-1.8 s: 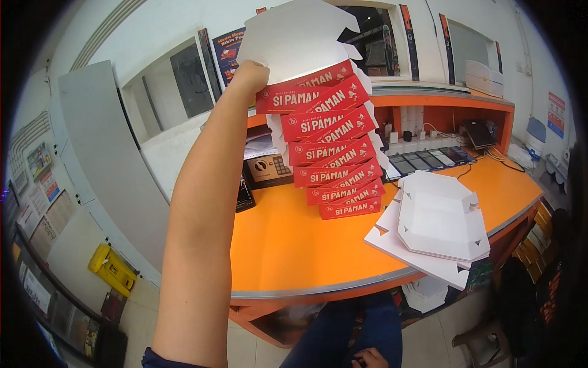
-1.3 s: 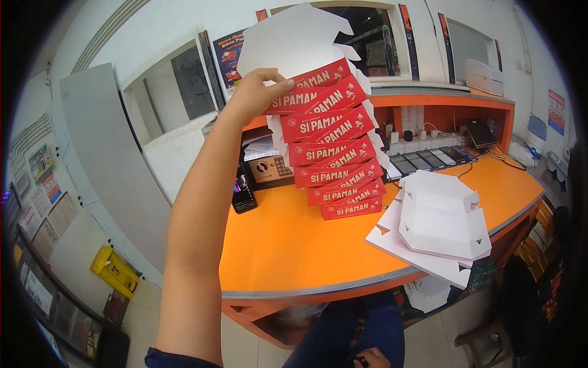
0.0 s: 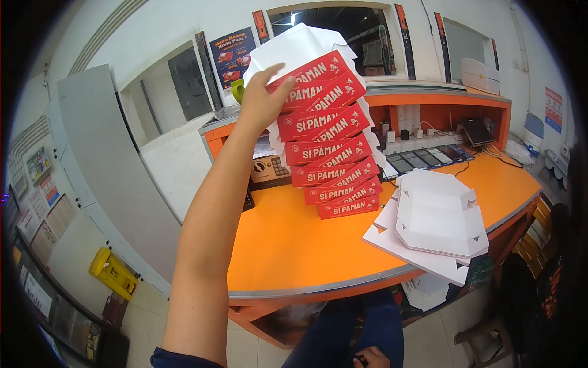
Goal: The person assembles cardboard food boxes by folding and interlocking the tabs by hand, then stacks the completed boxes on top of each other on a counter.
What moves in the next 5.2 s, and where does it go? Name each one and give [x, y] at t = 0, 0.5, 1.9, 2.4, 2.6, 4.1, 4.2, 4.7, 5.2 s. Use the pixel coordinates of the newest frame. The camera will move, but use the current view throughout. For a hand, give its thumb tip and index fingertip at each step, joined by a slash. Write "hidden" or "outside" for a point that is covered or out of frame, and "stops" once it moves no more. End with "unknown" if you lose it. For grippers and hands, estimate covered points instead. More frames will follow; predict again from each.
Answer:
left hand: [294, 80]/[283, 70] [289, 145]/[273, 115] [251, 213]/[238, 187] [250, 212]/[232, 186] [248, 212]/[230, 186] [246, 208]/[231, 182] [249, 210]/[230, 182] [248, 212]/[228, 184] [250, 208]/[217, 185]
right hand: [358, 359]/[361, 356] [429, 296]/[432, 287] unknown

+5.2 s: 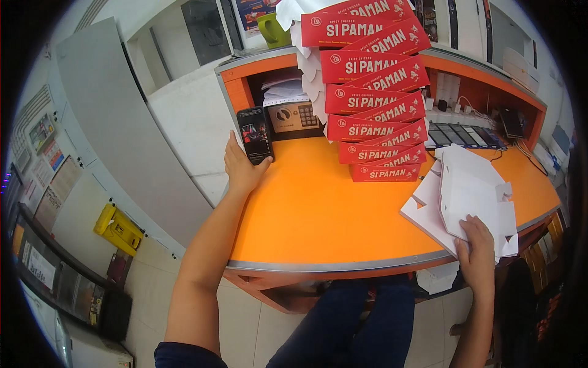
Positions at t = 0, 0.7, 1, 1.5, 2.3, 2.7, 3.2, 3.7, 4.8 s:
red and white cardboard food box: [476, 196] [476, 196] [476, 195] [478, 191] [479, 195] [479, 193] [481, 192] [506, 175] [434, 303]
left hand: [268, 159]/[231, 132] [275, 155]/[233, 137] [279, 154]/[231, 138] [265, 144]/[225, 128] [264, 146]/[228, 128] unknown
right hand: [461, 243]/[466, 224] [467, 241]/[468, 225] [468, 238]/[468, 225] [468, 224]/[474, 225] [449, 224]/[454, 206] [442, 221]/[447, 207] [452, 208]/[453, 200] [530, 181]/[521, 161] [401, 337]/[415, 323]

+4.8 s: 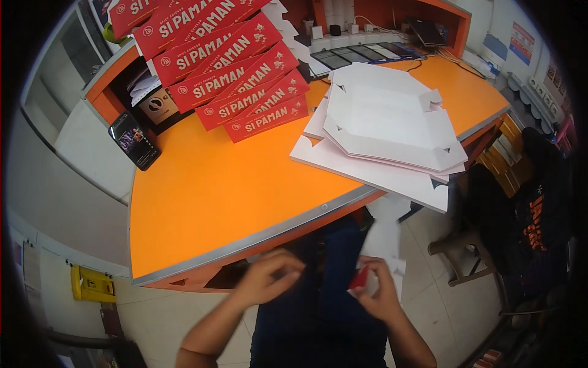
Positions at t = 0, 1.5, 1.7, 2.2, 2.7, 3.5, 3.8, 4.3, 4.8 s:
red and white cardboard food box: [380, 247] [332, 256] [332, 256] [334, 253] [348, 258] [379, 271] [388, 278] [380, 276] [317, 263]
left hand: [290, 279]/[291, 270] [303, 266]/[309, 264] [302, 265]/[308, 261] [312, 276]/[317, 270] [328, 285]/[334, 277] [360, 286]/[356, 260] [359, 282]/[356, 252] [348, 282]/[344, 250] [298, 282]/[295, 268]
right hand: [362, 288]/[371, 269] [317, 309]/[320, 296] [315, 307]/[318, 302] [324, 288]/[330, 288] [330, 297]/[341, 294] [384, 277]/[384, 278] [371, 288]/[368, 288] [360, 280]/[360, 269] [376, 264]/[399, 240]

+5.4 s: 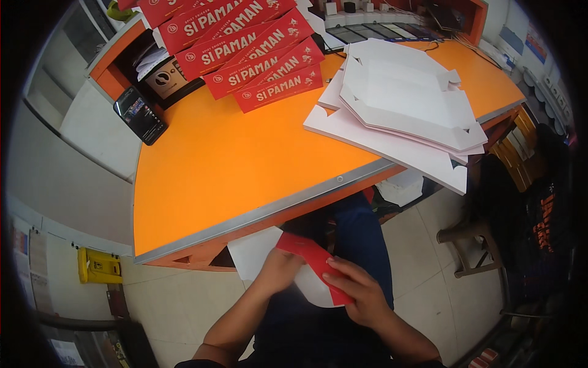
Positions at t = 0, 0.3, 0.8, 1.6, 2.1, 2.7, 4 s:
red and white cardboard food box: [294, 265] [290, 269] [292, 258] [296, 263] [319, 257] [323, 260] [331, 273]
left hand: [306, 251]/[312, 254] [291, 245]/[299, 249] [303, 245]/[312, 239] [325, 261]/[333, 252] [334, 280]/[341, 277] [337, 288]/[341, 286] [342, 306]/[338, 304]
right hand: [343, 291]/[327, 276] [336, 300]/[315, 294] [341, 284]/[338, 263] [330, 278]/[330, 254] [357, 255]/[351, 247] [343, 268]/[341, 256] [354, 278]/[351, 277]

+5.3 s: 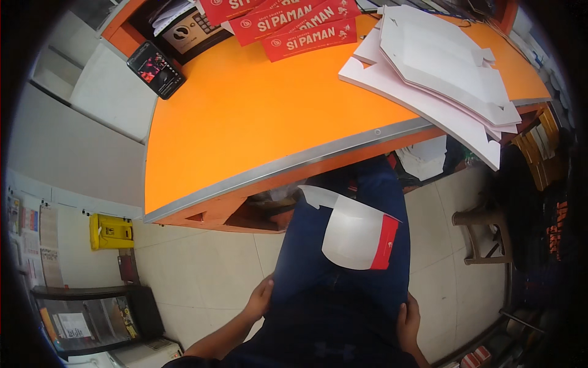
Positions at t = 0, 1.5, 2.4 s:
red and white cardboard food box: [354, 235] [374, 238] [352, 254]
left hand: [272, 280]/[278, 274] [281, 259]/[279, 255] [320, 270]/[324, 243]
right hand: [404, 302]/[405, 292] [410, 248]/[412, 221] [387, 250]/[380, 237]

